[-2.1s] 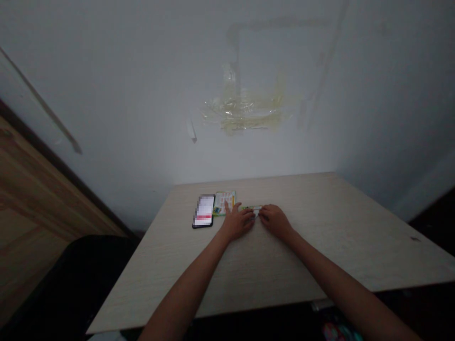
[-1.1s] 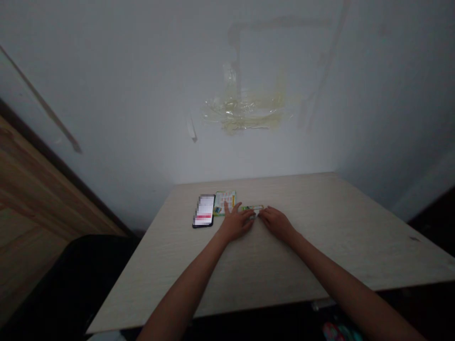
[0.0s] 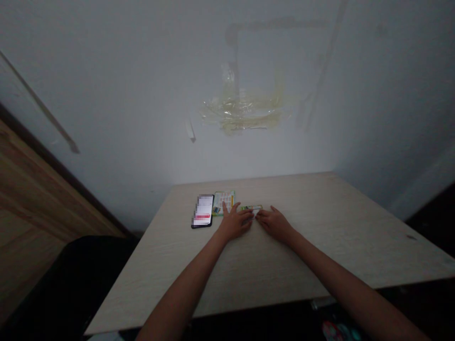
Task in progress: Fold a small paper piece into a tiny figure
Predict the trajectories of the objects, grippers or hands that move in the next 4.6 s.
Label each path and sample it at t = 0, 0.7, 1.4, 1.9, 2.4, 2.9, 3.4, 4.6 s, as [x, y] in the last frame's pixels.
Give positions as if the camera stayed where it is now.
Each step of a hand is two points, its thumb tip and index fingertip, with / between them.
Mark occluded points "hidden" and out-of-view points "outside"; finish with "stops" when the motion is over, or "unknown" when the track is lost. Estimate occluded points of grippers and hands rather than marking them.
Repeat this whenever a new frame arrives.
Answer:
right hand: [259, 220]/[255, 220] [259, 223]/[254, 221] [260, 220]/[256, 218] [262, 215]/[258, 213] [265, 213]/[261, 209] [265, 212]/[261, 211] [262, 214]/[258, 214] [261, 223]/[256, 223]

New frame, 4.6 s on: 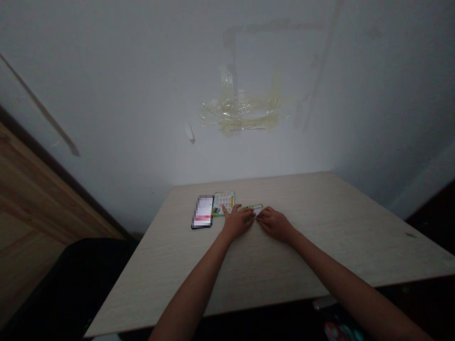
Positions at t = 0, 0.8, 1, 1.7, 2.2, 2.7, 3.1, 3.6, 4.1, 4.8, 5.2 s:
right hand: [261, 223]/[256, 223] [263, 218]/[260, 216] [264, 216]/[261, 214] [266, 211]/[264, 209] [268, 209]/[265, 207] [264, 211]/[261, 211] [262, 215]/[260, 217] [261, 220]/[257, 222] [260, 222]/[256, 224] [262, 219]/[258, 218] [263, 215]/[260, 213]

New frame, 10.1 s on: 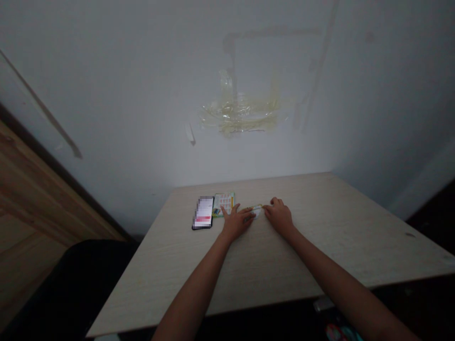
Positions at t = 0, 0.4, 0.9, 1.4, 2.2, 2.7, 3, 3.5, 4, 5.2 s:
right hand: [266, 210]/[264, 208] [266, 212]/[260, 207] [264, 218]/[256, 214] [259, 220]/[255, 218] [256, 219]/[256, 220] [260, 216]/[260, 216] [261, 215]/[260, 215] [261, 216]/[260, 215] [260, 216]/[259, 216] [263, 215]/[256, 213]

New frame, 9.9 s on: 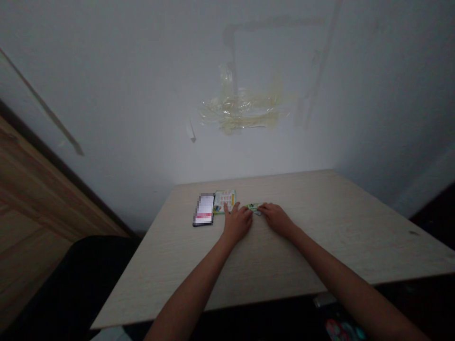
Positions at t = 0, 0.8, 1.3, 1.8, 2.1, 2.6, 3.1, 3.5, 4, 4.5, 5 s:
left hand: [251, 217]/[254, 214] [254, 222]/[256, 215] [255, 225]/[258, 215] [255, 225]/[260, 216] [253, 221]/[255, 211] [252, 218]/[251, 210] [250, 216]/[249, 208] [249, 217]/[249, 209] [252, 219]/[254, 213] [254, 223]/[259, 215] [255, 223]/[260, 217]

